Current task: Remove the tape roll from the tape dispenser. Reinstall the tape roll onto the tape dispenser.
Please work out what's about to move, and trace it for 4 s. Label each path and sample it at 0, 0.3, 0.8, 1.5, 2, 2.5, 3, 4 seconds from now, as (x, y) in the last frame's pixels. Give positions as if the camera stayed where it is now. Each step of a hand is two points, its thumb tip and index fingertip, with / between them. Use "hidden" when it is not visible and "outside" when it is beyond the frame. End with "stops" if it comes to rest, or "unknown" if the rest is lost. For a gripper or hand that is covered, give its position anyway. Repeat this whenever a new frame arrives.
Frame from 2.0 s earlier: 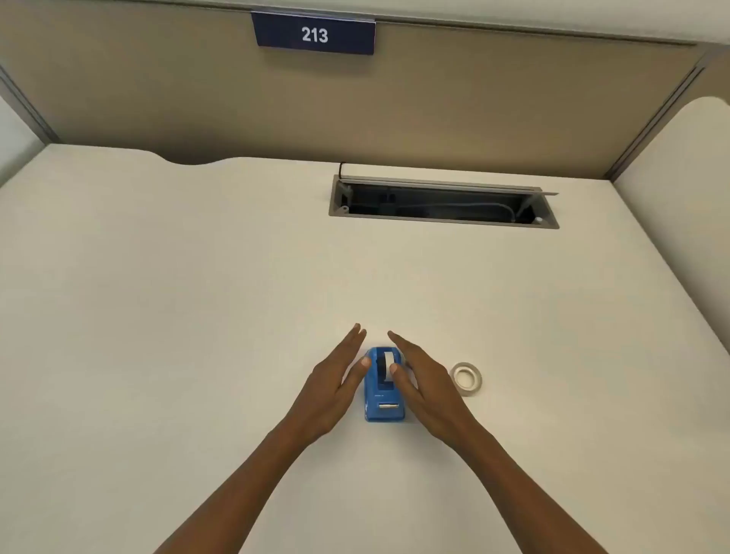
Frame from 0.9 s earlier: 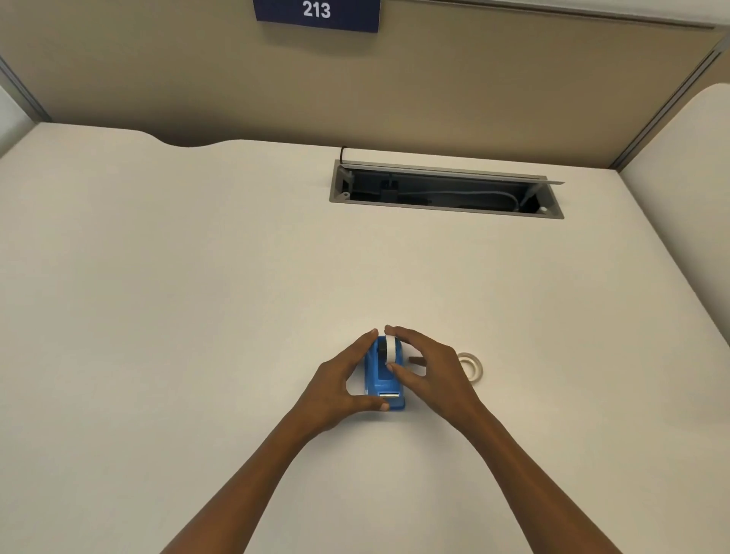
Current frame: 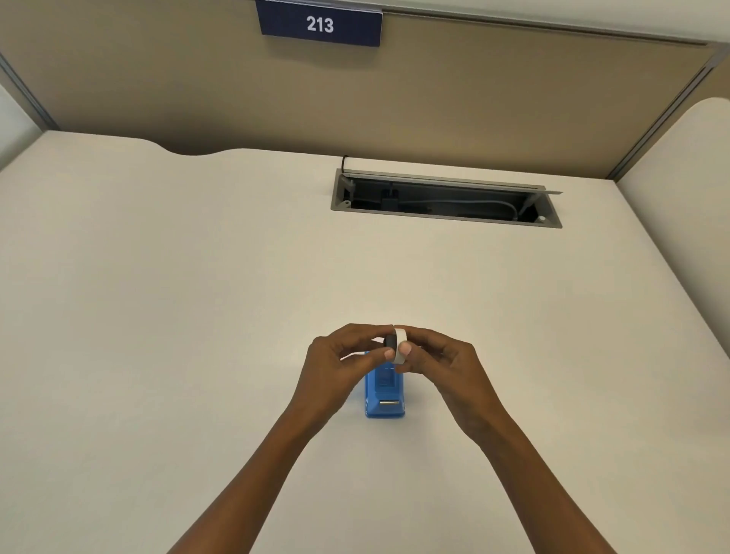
small white tape roll: (400, 344) (402, 342) (399, 340) (401, 306) (386, 298) (383, 302) stops
black spool core: (390, 342) (391, 340) (388, 340) (378, 337) (369, 336) (364, 335) (373, 338) (401, 355)
larger clear tape roll: (466, 375) (466, 375) (466, 375) (466, 375) (466, 375) (466, 375) (466, 375) (418, 354)
left hand: (392, 348)/(397, 327) (391, 344)/(395, 329) (386, 341)/(394, 331) (375, 335)/(377, 328) (367, 336)/(370, 326) (363, 336)/(365, 325) (372, 341)/(372, 330) (399, 361)/(394, 341)
right hand: (400, 345)/(392, 329) (399, 346)/(395, 331) (396, 354)/(397, 324) (398, 319)/(406, 298) (382, 314)/(392, 285) (381, 316)/(388, 286) (431, 351)/(430, 329) (413, 375)/(415, 331)

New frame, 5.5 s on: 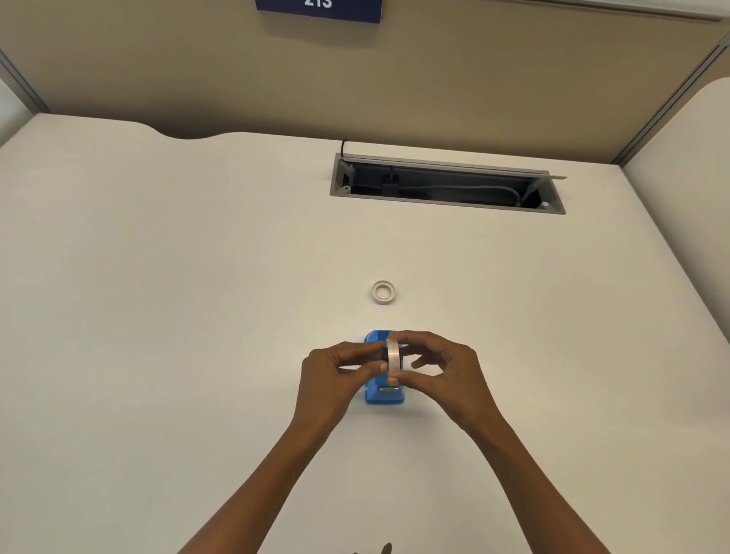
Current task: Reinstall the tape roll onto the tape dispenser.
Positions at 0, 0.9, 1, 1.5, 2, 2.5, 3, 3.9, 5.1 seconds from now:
larger clear tape roll: (394, 358) (387, 343) stops
left hand: (385, 364)/(387, 343) (380, 347)/(368, 321) (379, 346)/(369, 322) (379, 346)/(369, 322) (376, 356)/(367, 327) (390, 361)/(383, 328) (392, 355)/(384, 326) stops
right hand: (388, 376)/(391, 337) (381, 353)/(387, 319) (381, 350)/(389, 318) (383, 349)/(390, 320) (384, 350)/(389, 322) (384, 349)/(391, 330) (406, 341)/(392, 329) (398, 344)/(386, 327) (395, 330)/(391, 322)

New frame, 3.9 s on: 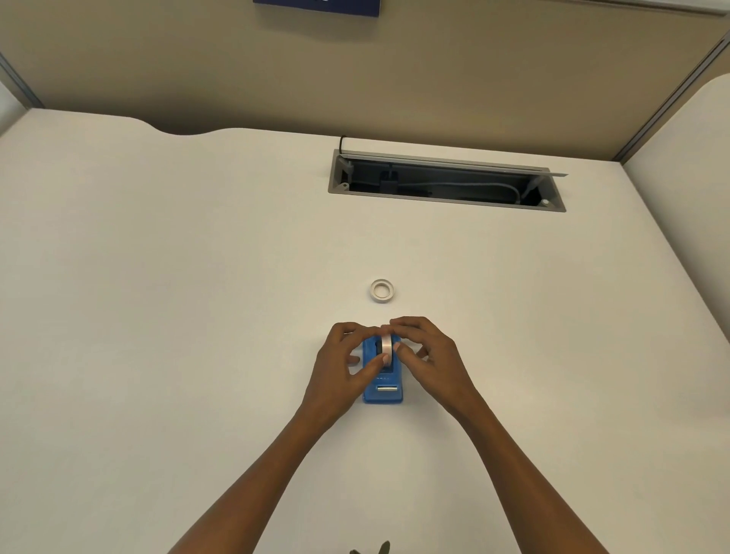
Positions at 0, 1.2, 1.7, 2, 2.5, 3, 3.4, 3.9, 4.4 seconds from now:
left hand: (387, 354)/(385, 329) (386, 354)/(383, 325) (388, 355)/(380, 315) (388, 356)/(381, 319) (386, 357)/(383, 331) (385, 353)/(379, 328) stops
right hand: (397, 344)/(384, 326) (393, 330)/(389, 321) (400, 346)/(389, 331) (390, 351)/(386, 328) (389, 344)/(388, 331) (387, 340)/(390, 327) (385, 345)/(386, 331) (386, 327)/(385, 326) (396, 345)/(388, 333)

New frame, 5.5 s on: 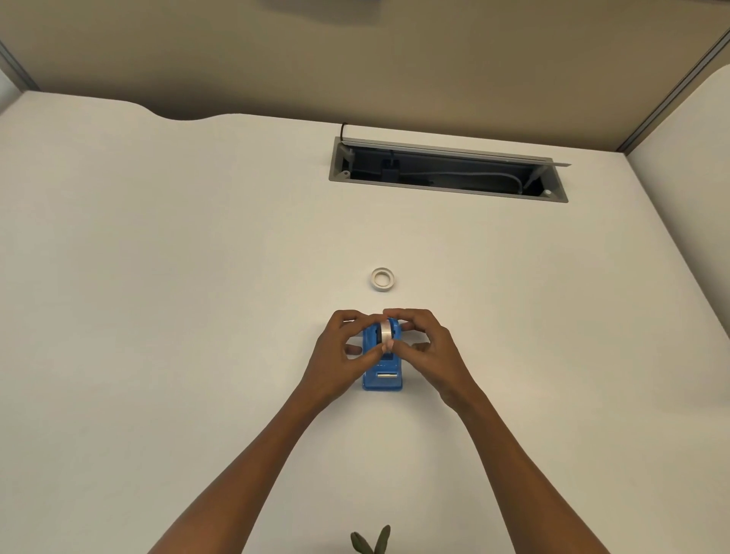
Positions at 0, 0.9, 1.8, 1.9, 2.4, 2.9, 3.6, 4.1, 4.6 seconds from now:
left hand: (387, 341)/(381, 314) (384, 339)/(380, 314) (383, 346)/(380, 314) (383, 346)/(380, 314) (385, 347)/(383, 316) (391, 352)/(384, 309) (391, 392)/(380, 313) (392, 389)/(380, 313) (392, 386)/(380, 314)
right hand: (385, 337)/(388, 310) (388, 318)/(390, 312) (380, 330)/(383, 319) (381, 329)/(383, 318) (382, 329)/(381, 320) (388, 322)/(389, 320) (398, 338)/(397, 342) (402, 349)/(403, 352) (398, 370)/(400, 371)

